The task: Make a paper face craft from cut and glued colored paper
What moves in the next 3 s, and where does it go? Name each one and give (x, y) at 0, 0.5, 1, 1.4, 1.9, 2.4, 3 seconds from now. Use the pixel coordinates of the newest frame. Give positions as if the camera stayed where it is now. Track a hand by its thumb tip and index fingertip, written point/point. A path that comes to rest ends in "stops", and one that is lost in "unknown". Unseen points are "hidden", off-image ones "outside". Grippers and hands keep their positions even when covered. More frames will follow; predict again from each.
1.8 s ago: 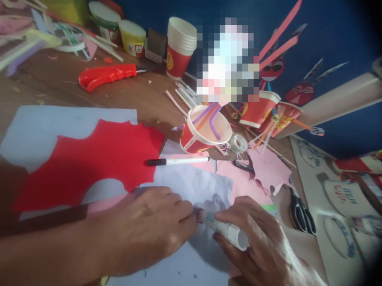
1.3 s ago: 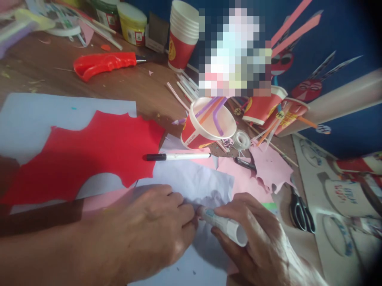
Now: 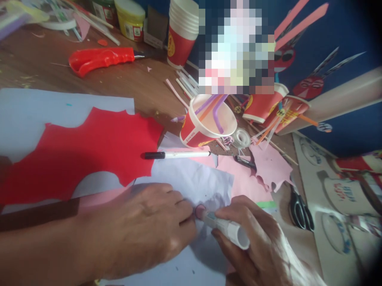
clear glue tube with white end: (226, 228) (224, 218) (220, 221) (226, 229) (225, 229) (224, 229) (238, 225)
small striped pink paper circle: (200, 211) (199, 212) (198, 212) (200, 211) (200, 211) (200, 211) (206, 220)
left hand: (170, 226)/(184, 232) (169, 224)/(180, 233) (166, 226)/(182, 235) (168, 225)/(182, 233) (172, 224)/(183, 232) (169, 223)/(184, 230) (166, 219)/(178, 235)
right hand: (225, 227)/(216, 221) (220, 218)/(216, 210) (216, 220)/(212, 215) (220, 227)/(215, 219) (218, 228)/(215, 219) (218, 229)/(213, 221) (231, 228)/(227, 217)

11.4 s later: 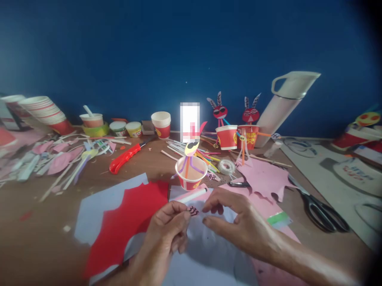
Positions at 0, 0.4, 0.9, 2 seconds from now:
small striped pink paper circle: (193, 211) (195, 216) (197, 214) (207, 214)
left hand: (193, 210)/(185, 218) (195, 215)/(189, 220) (185, 207)/(187, 207) (198, 211)/(198, 208)
right hand: (205, 217)/(206, 216) (202, 212)/(205, 220) (206, 213)/(208, 221) (216, 213)/(218, 221)

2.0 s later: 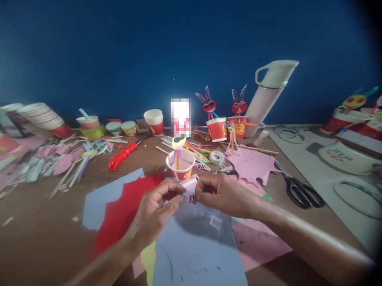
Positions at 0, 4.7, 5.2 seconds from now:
small striped pink paper circle: (193, 199) (167, 175) (167, 174)
left hand: (184, 196)/(185, 194) (165, 169)/(166, 173) (166, 169)/(166, 173)
right hand: (201, 198)/(202, 204) (232, 163)/(225, 158) (182, 175)/(176, 176)

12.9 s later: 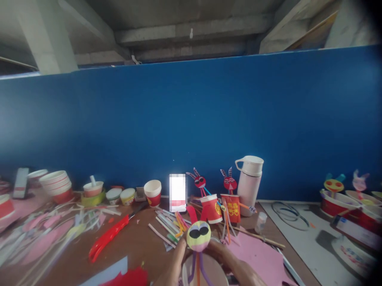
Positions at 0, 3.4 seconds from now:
paper cup with yellow-faced straw figure: (202, 275) (272, 206)
right hand: (209, 281)/(199, 260) (308, 226)/(304, 206)

